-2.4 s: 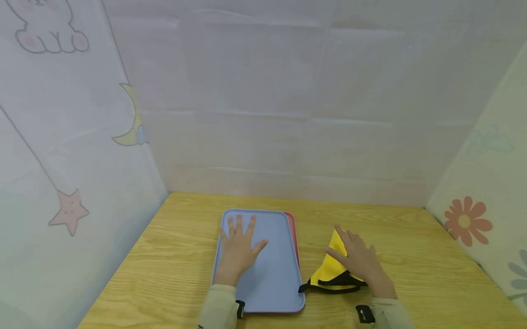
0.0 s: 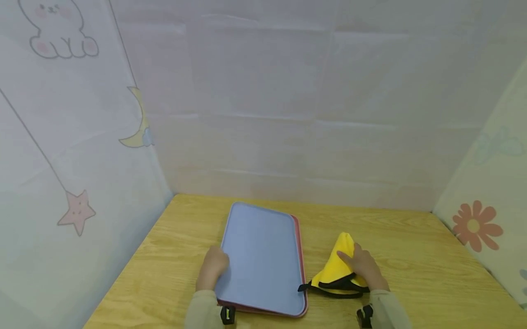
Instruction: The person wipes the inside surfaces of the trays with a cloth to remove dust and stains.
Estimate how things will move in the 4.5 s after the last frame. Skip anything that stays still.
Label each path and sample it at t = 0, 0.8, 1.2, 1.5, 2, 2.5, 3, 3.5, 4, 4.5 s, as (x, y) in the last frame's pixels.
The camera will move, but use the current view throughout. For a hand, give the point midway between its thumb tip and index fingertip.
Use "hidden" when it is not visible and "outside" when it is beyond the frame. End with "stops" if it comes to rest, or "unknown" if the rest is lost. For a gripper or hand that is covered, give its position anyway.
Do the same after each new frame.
blue plastic tray: (262, 258) (266, 255) (268, 250) (275, 245) (285, 240) (295, 245) (313, 254) (325, 261) stops
yellow cloth with black trim: (340, 267) (345, 271) (345, 265) (348, 254) (347, 246) (322, 254) (312, 247) (313, 235) stops
left hand: (226, 259) (238, 252) (240, 250) (244, 248) (254, 245) (269, 258) (282, 267) (293, 275) stops
right hand: (354, 250) (349, 261) (354, 248) (360, 233) (355, 226) (325, 228) (316, 218) (320, 203) (322, 201) (323, 200)

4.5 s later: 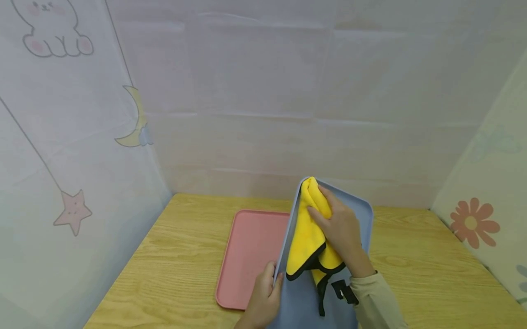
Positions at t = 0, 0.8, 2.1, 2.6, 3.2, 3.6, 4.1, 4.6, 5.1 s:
blue plastic tray: (323, 260) (315, 254) (309, 251) (309, 251) (312, 253) (316, 256) (318, 259) (320, 257) (313, 255)
yellow cloth with black trim: (311, 231) (325, 233) (346, 241) (341, 242) (316, 238) (307, 238) (304, 240) (310, 242) (319, 245)
left hand: (291, 273) (286, 267) (281, 266) (284, 267) (285, 269) (288, 272) (290, 274) (291, 272) (286, 272)
right hand: (320, 198) (333, 201) (356, 207) (352, 207) (327, 203) (316, 202) (310, 204) (317, 206) (327, 210)

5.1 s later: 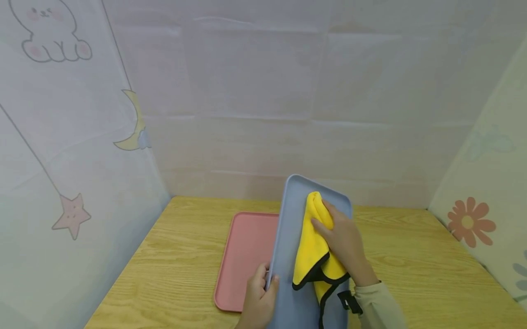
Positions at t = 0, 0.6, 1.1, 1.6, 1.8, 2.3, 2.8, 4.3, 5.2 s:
blue plastic tray: (310, 255) (304, 251) (303, 248) (304, 249) (304, 250) (306, 251) (308, 253) (307, 248) (297, 243)
yellow cloth with black trim: (317, 245) (330, 249) (339, 249) (337, 250) (334, 251) (319, 250) (302, 251) (307, 253) (328, 255)
left hand: (284, 272) (281, 270) (280, 269) (282, 270) (282, 270) (283, 271) (284, 272) (280, 268) (274, 267)
right hand: (324, 210) (338, 217) (346, 218) (345, 218) (341, 217) (326, 216) (306, 215) (309, 217) (333, 222)

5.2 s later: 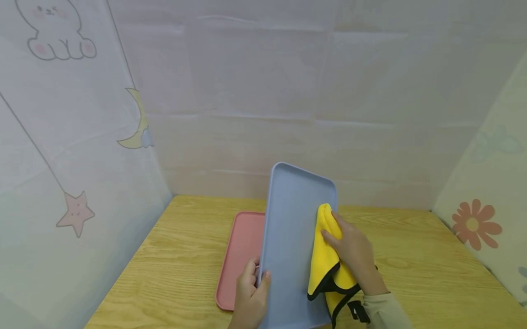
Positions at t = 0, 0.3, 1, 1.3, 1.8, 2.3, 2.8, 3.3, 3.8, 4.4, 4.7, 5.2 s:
blue plastic tray: (299, 243) (297, 242) (296, 242) (296, 243) (297, 244) (297, 245) (296, 244) (293, 241) (288, 238) stops
yellow cloth with black trim: (330, 256) (334, 256) (322, 257) (309, 258) (295, 261) (287, 264) (288, 261) (304, 262) (317, 260) (325, 258) (315, 260) (304, 264)
right hand: (335, 223) (339, 224) (326, 223) (315, 223) (297, 225) (286, 228) (287, 227) (301, 229) (317, 228) (325, 227) (316, 229) (302, 234)

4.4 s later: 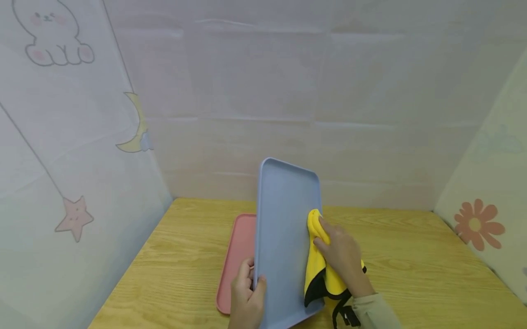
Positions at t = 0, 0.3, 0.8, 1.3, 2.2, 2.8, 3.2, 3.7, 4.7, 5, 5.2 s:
blue plastic tray: (290, 239) (289, 238) (286, 241) (290, 244) (288, 241) (280, 238) (276, 236) (277, 237) (272, 238) stops
yellow cloth with black trim: (324, 260) (315, 262) (303, 266) (288, 274) (290, 276) (307, 273) (319, 269) (319, 271) (295, 277) (289, 280) (280, 282)
left hand: (269, 269) (269, 267) (269, 264) (271, 264) (264, 264) (257, 261) stops
right hand: (324, 229) (315, 231) (301, 237) (284, 244) (281, 249) (300, 245) (313, 240) (313, 242) (285, 248) (277, 252) (268, 258)

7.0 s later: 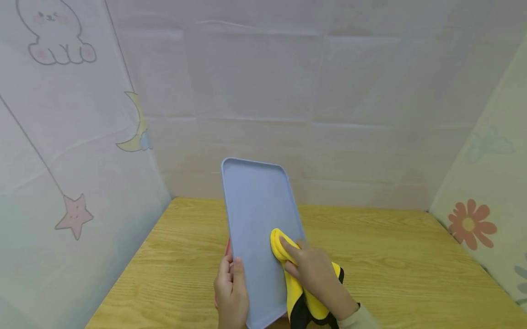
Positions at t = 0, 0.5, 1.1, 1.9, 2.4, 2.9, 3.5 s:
yellow cloth with black trim: (301, 279) (314, 275) (308, 276) (289, 283) (276, 287) (266, 292) (263, 294)
right hand: (288, 253) (303, 247) (299, 249) (277, 260) (262, 268) (250, 280) (246, 287)

